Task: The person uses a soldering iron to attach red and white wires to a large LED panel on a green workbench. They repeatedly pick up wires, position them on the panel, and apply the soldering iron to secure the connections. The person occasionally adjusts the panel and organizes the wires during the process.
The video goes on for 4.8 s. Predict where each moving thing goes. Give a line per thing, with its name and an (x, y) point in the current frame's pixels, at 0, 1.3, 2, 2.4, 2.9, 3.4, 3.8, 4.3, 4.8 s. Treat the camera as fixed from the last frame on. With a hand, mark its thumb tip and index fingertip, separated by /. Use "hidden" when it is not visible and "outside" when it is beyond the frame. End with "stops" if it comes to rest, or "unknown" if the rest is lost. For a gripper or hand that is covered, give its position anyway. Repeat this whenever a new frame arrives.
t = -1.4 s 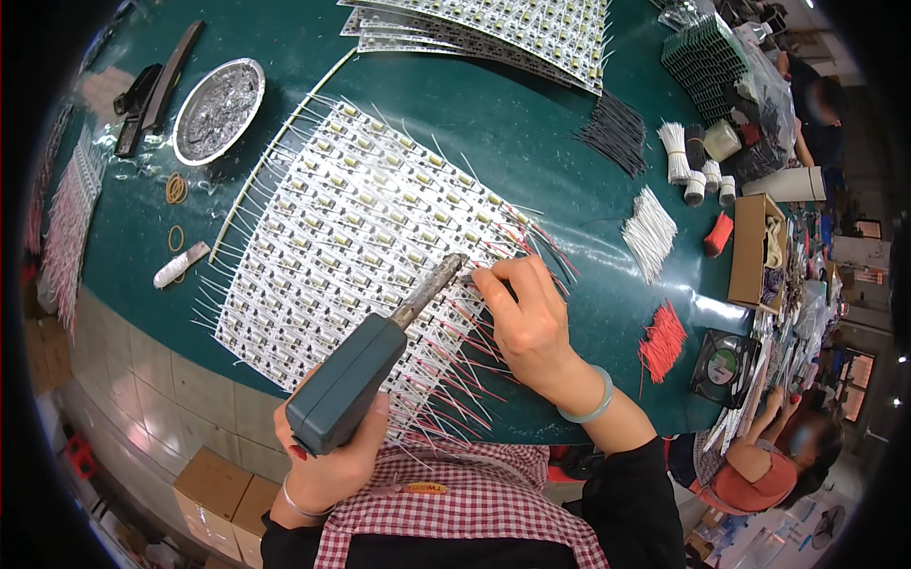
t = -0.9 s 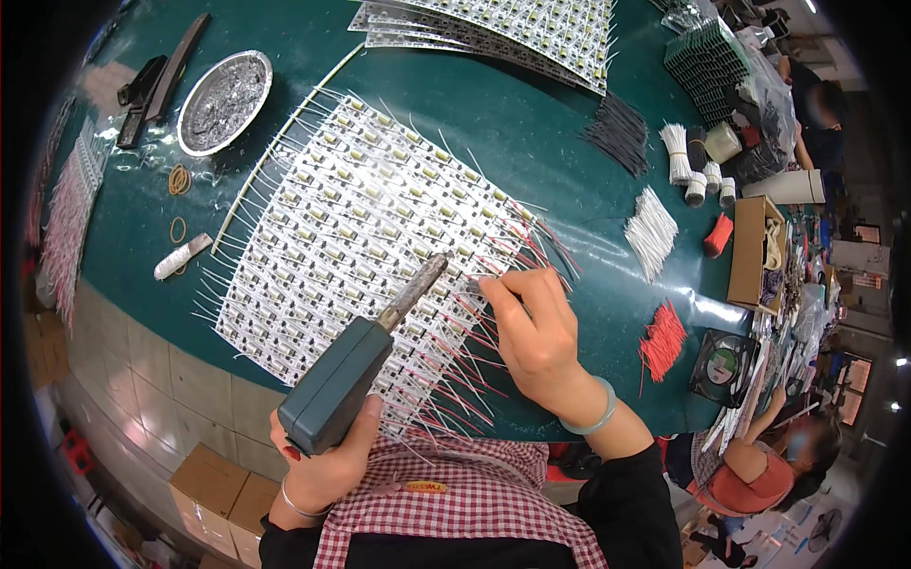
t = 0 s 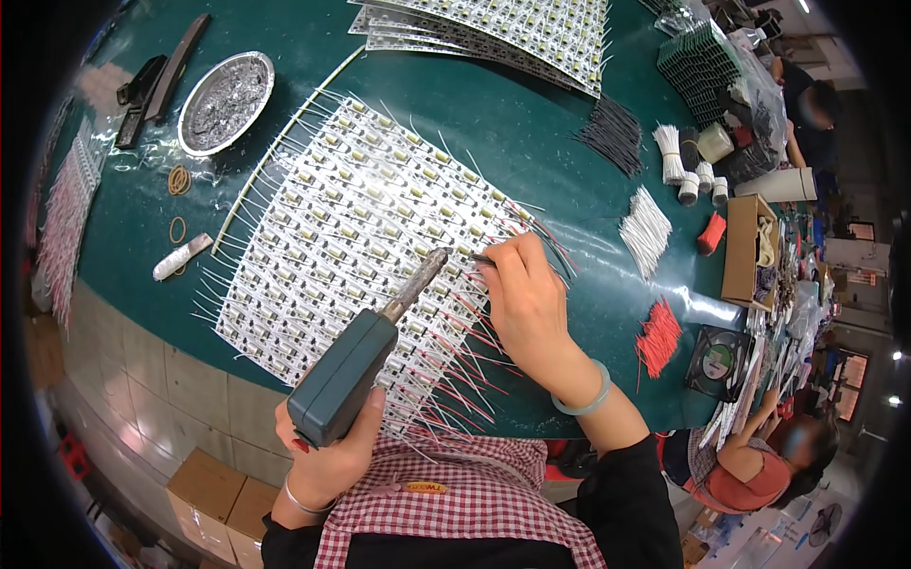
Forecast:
dark green soldering gun: (359, 356) (361, 355) (387, 350) (394, 349) (390, 351) (107, 208) (202, 268) (225, 295) (234, 305)
white LED panel with wires: (364, 253) (364, 253) (364, 253) (364, 253) (364, 253) (364, 253) (364, 253) (364, 253) (383, 261)
small bunch of black wires: (485, 259) (506, 250) (498, 263) (495, 261) (492, 259) (493, 252) (549, 243) (592, 228) (524, 200)
left hand: (377, 393)/(364, 380) (381, 393)/(367, 376) (396, 390)/(388, 371) (398, 387)/(392, 372) (386, 386)/(370, 370) (144, 251)/(130, 238) (241, 309)/(218, 282) (264, 339)/(240, 310) (271, 349)/(245, 320)
right hand: (487, 272)/(491, 258) (493, 259)/(502, 252) (484, 267)/(491, 253) (480, 267)/(491, 255) (480, 266)/(491, 253) (480, 264)/(489, 252) (555, 252)/(534, 252) (601, 242)/(593, 228) (519, 207)/(529, 195)

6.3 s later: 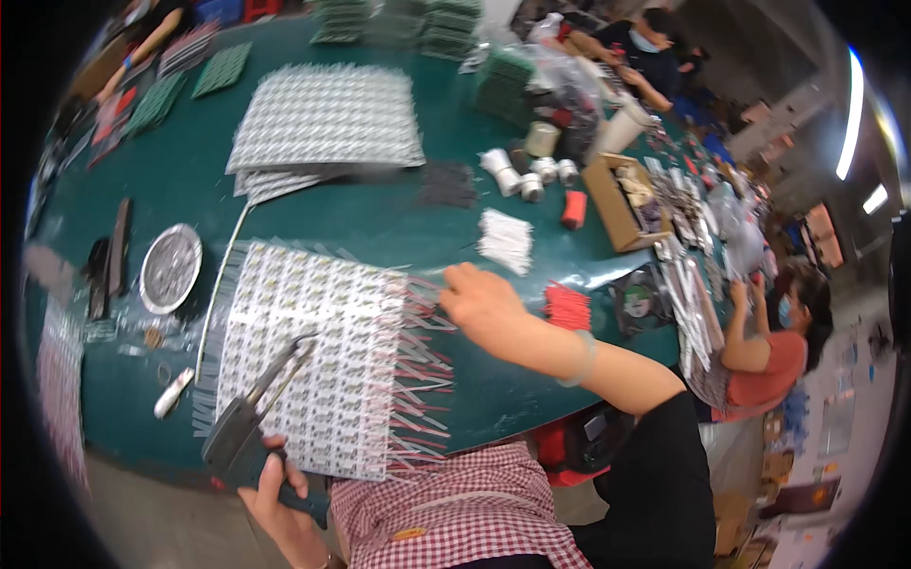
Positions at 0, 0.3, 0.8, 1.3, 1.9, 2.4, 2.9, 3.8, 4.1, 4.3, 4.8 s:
dark green soldering gun: (242, 424) (275, 432) (320, 433) (334, 423) (344, 421) (322, 436) (329, 449) (342, 449) (333, 456) (333, 457) (333, 469)
small bunch of black wires: hidden hidden (406, 343) (403, 344) (404, 345) (401, 344) (402, 361) (400, 362) (401, 362) (400, 362) (401, 375)
left hand: (272, 459)/(245, 429) (309, 463)/(275, 431) (345, 462)/(328, 449) (350, 450)/(336, 437) (356, 450)/(342, 446) (350, 463)/(331, 451) (350, 473)/(336, 460) (354, 472)/(343, 468) (353, 481)/(338, 468) (353, 482)/(338, 468) (353, 492)/(337, 476)
right hand: (459, 311)/(447, 302) (425, 337)/(408, 330) (404, 358)/(385, 343) (404, 361)/(384, 342) (402, 362)/(385, 341) (401, 361)/(384, 341) (401, 377)/(383, 356) (400, 379)/(380, 357) (398, 379)/(381, 356) (399, 379)/(382, 357) (399, 391)/(380, 373)

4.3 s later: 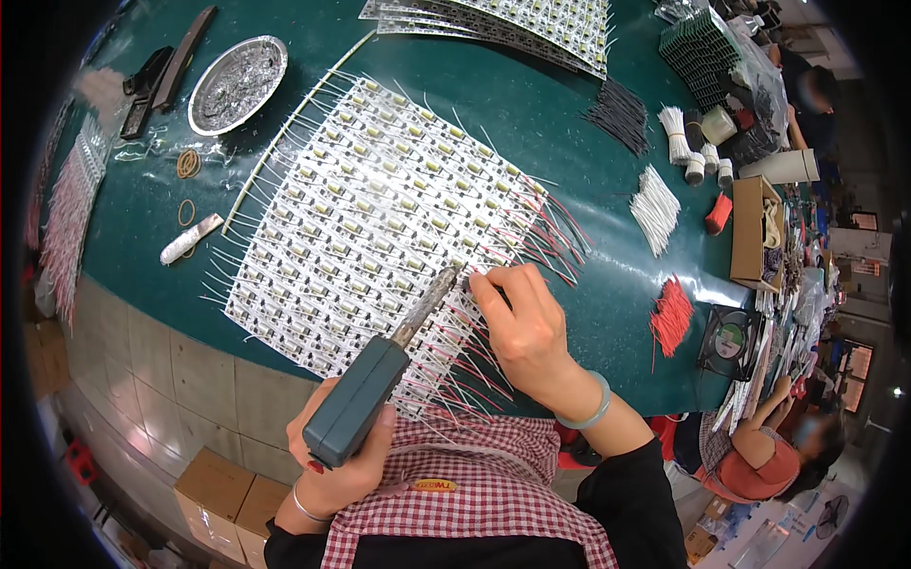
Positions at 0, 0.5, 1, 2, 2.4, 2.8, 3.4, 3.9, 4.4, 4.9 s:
dark green soldering gun: (372, 377) (365, 390) (375, 388) (364, 396) (360, 406) (365, 406) (373, 406) (361, 409) (353, 416) (358, 418)
small bunch of black wires: (500, 292) (495, 308) (491, 309) (492, 309) (483, 327) (481, 326) (482, 325) (483, 324) (480, 345) (475, 343)
left hand: (385, 415)/(373, 393) (378, 424)/(368, 401) (383, 421)/(372, 405) (378, 430)/(367, 409) (373, 437)/(362, 416) (375, 437)/(364, 420) (380, 434)/(366, 411) (374, 439)/(363, 424) stops
right hand: (487, 310)/(481, 278) (481, 324)/(472, 297) (478, 324)/(470, 295) (478, 326)/(471, 296) (473, 342)/(460, 317) (471, 342)/(459, 314) (471, 341)/(458, 313) (471, 340)/(459, 315) (466, 354)/(454, 333) (462, 355)/(448, 333)

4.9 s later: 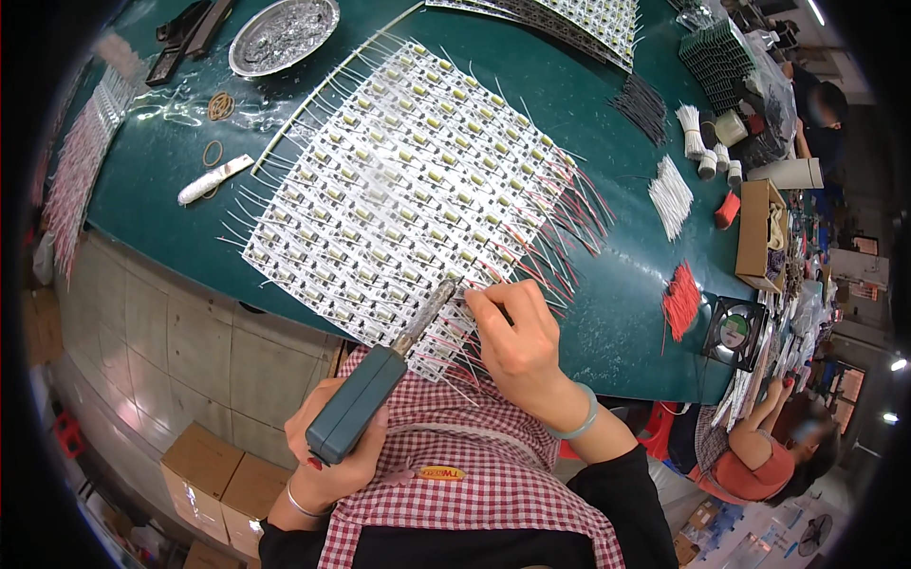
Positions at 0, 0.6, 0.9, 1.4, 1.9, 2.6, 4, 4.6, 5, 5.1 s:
dark green soldering gun: (370, 383) (379, 384) (365, 390) (362, 393) (363, 394) (380, 382) (369, 398) (376, 398) (360, 403) (360, 404)
left hand: (379, 413)/(369, 393) (381, 416)/(373, 393) (377, 415)/(369, 402) (373, 422)/(363, 405) (373, 423)/(363, 406) (386, 410)/(378, 396) (377, 424)/(366, 408) (381, 426)/(371, 412) (370, 428)/(361, 413) (370, 430)/(361, 413)
right hand: (484, 321)/(474, 294) (482, 320)/(473, 291) (482, 321)/(473, 292) (482, 322)/(474, 297) (482, 319)/(474, 293) (479, 320)/(473, 290) (473, 335)/(463, 307) stops

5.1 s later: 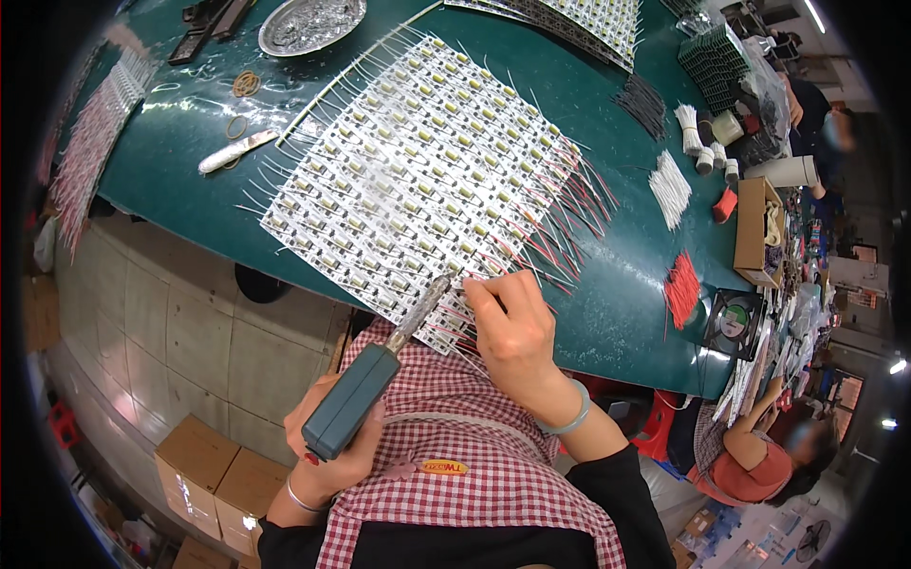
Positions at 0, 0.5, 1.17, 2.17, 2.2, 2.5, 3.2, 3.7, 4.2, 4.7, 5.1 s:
dark green soldering gun: (364, 380) (361, 388) (373, 386) (354, 402) (354, 402) (357, 401) (344, 407) (340, 404) (343, 411) (348, 411) (351, 409)
left hand: (373, 409)/(366, 389) (370, 416)/(362, 397) (375, 418)/(365, 394) (362, 426)/(351, 406) (363, 428)/(351, 405) (364, 428)/(353, 407) (355, 427)/(346, 412) (352, 433)/(341, 415) (352, 437)/(340, 420) stops
right hand: (480, 309)/(472, 280) (470, 317)/(461, 301) (471, 323)/(462, 299) (469, 333)/(454, 315) (468, 333)/(453, 316) (467, 336)/(451, 315) (465, 338)/(451, 315) (462, 347)/(448, 325) (449, 345)/(437, 335) stops

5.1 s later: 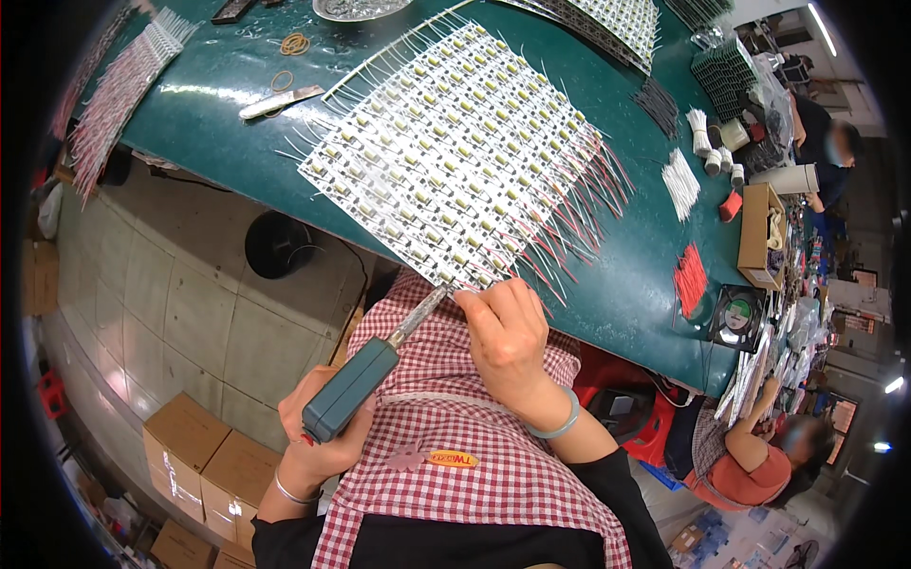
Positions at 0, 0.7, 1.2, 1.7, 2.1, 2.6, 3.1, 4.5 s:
dark green soldering gun: (364, 370) (350, 373) (364, 368) (351, 373) (333, 361) (166, 77) (213, 20) (210, 26)
long thin pale stick: (391, 44) (391, 44) (391, 44) (391, 44) (391, 44) (391, 44) (391, 44) (411, 39)
left hand: (368, 402)/(357, 378) (357, 401)/(351, 384) (368, 400)/(356, 379) (358, 400)/(351, 383) (344, 389)/(334, 371) (223, 101)/(206, 88) (215, 25)/(220, 30) (357, 80)/(339, 77)
right hand: (472, 307)/(462, 295) (473, 305)/(463, 294) (469, 299)/(467, 289) (469, 298)/(466, 287) (469, 296)/(467, 290) (485, 304)/(481, 293) (622, 246)/(629, 241) (635, 150)/(638, 139)

